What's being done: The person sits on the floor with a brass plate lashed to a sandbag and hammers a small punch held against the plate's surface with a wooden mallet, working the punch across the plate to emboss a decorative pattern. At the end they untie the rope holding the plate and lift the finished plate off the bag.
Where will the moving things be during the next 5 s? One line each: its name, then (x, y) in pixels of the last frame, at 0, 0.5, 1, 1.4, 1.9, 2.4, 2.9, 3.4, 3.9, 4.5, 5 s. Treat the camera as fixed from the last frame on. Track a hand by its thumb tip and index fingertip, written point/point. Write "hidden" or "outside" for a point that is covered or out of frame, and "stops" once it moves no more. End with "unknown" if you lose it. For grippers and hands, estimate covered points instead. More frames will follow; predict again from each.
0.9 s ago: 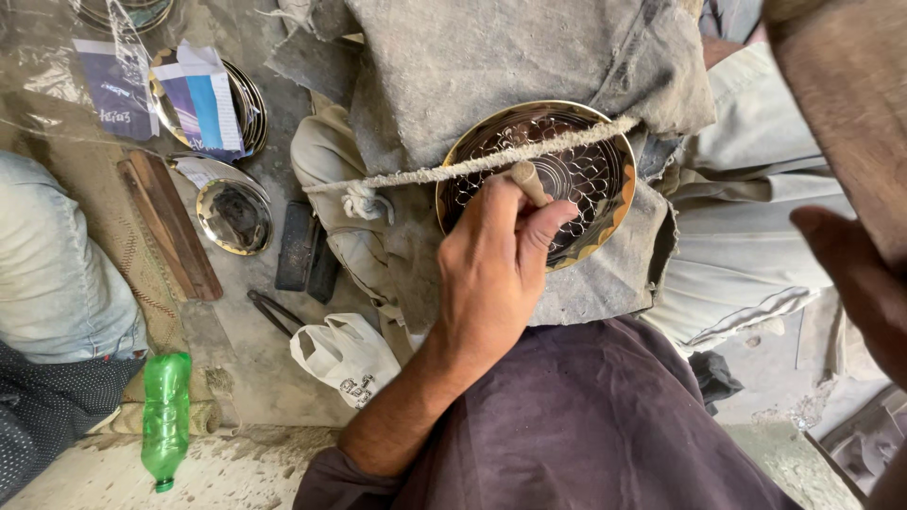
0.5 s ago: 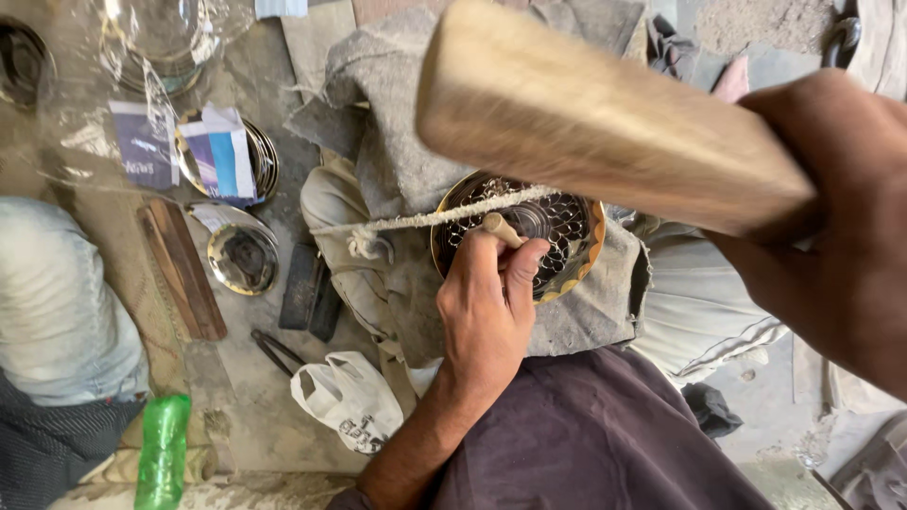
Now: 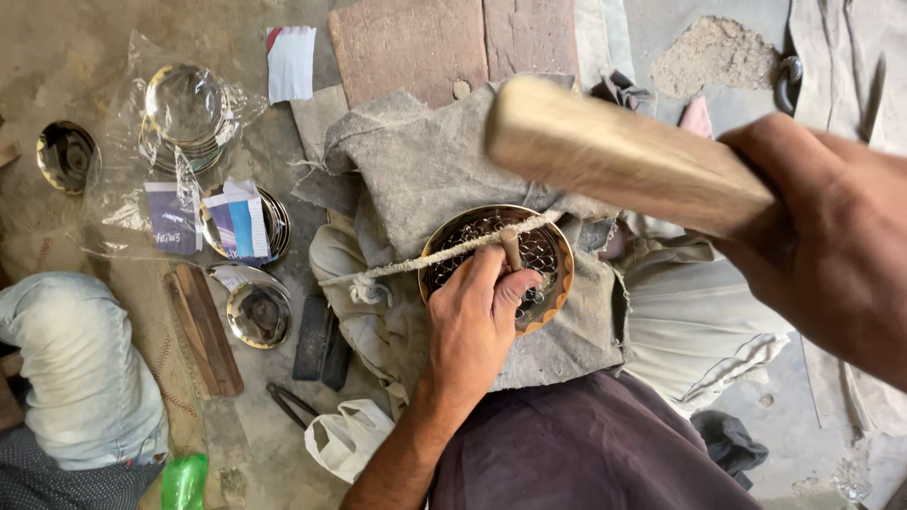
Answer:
wooden mallet bar: (652, 167) (750, 224) (711, 305) (808, 202) (637, 182) (604, 146) (722, 164) (777, 259) (747, 293) (753, 310) (695, 407)
small wooden-handled punch: (512, 251) (566, 269) (587, 300) (484, 260) (480, 262) (497, 258) (532, 250) (603, 279) (609, 301) (358, 352) (339, 450)
left hand: (539, 275)/(513, 260) (554, 288)/(556, 264) (550, 294)/(570, 283) (516, 268)/(494, 266) (512, 274)/(492, 276) (523, 273)/(504, 275) (551, 278)/(530, 252) (568, 293)/(581, 271) (573, 295)/(593, 283) (376, 327)/(366, 324) (319, 448)/(338, 432)
right hand: (718, 229)/(726, 182) (720, 294)/(746, 247) (724, 318)/(766, 294) (724, 294)/(757, 290) (652, 212)/(689, 194) (649, 185)/(685, 171) (713, 221)/(745, 221) (748, 312)/(764, 324) (747, 321)/(757, 341) (689, 305)/(725, 297) (668, 373)/(709, 339)

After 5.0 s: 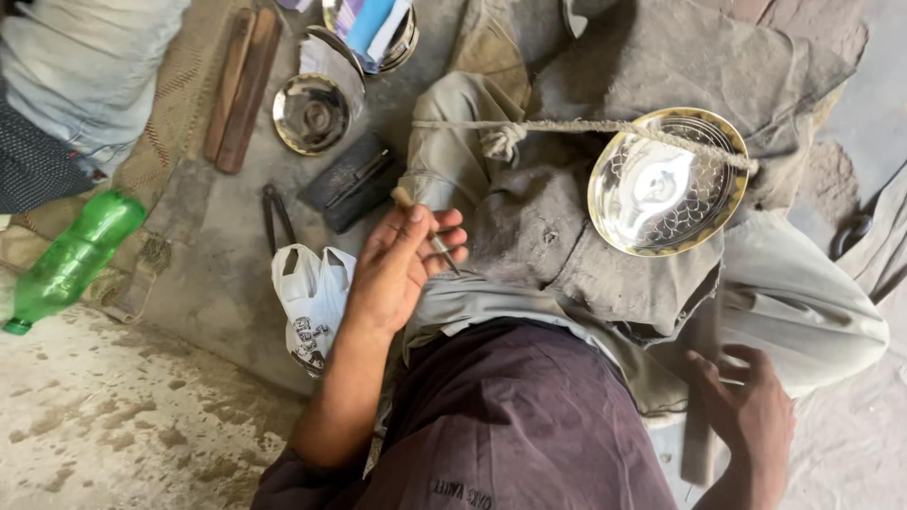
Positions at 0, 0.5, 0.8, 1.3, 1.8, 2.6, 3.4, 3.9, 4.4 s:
wooden mallet bar: (700, 390) (634, 377) (634, 377) (692, 391) outside outside outside outside (695, 380)
small wooden-handled punch: (427, 229) (351, 249) (436, 231) (633, 141) (640, 138) (628, 137) (658, 165) (634, 162) hidden
embossed brass plate: (667, 181) (667, 181) (667, 181) (675, 187) (680, 177) (671, 180) (679, 208) (679, 196) (668, 191)
knotted white rope: (588, 126) (588, 126) (588, 126) (606, 93) (613, 97) (613, 97) (613, 97) (613, 97) (605, 113)
left hand: (416, 214)/(433, 215) (355, 235)/(351, 238) (449, 225)/(449, 212) (626, 156)/(635, 98) (639, 141)/(651, 96) (635, 133)/(653, 92) (659, 154)/(653, 136) (636, 158)/(643, 133) (557, 128)/(573, 87)
right hand: (694, 354)/(735, 350) (721, 327)/(724, 318) (733, 278)/(735, 285) (686, 372)/(692, 360) outside outside (886, 75)/(873, 93) (869, 312)/(895, 314) (783, 279)/(778, 269)

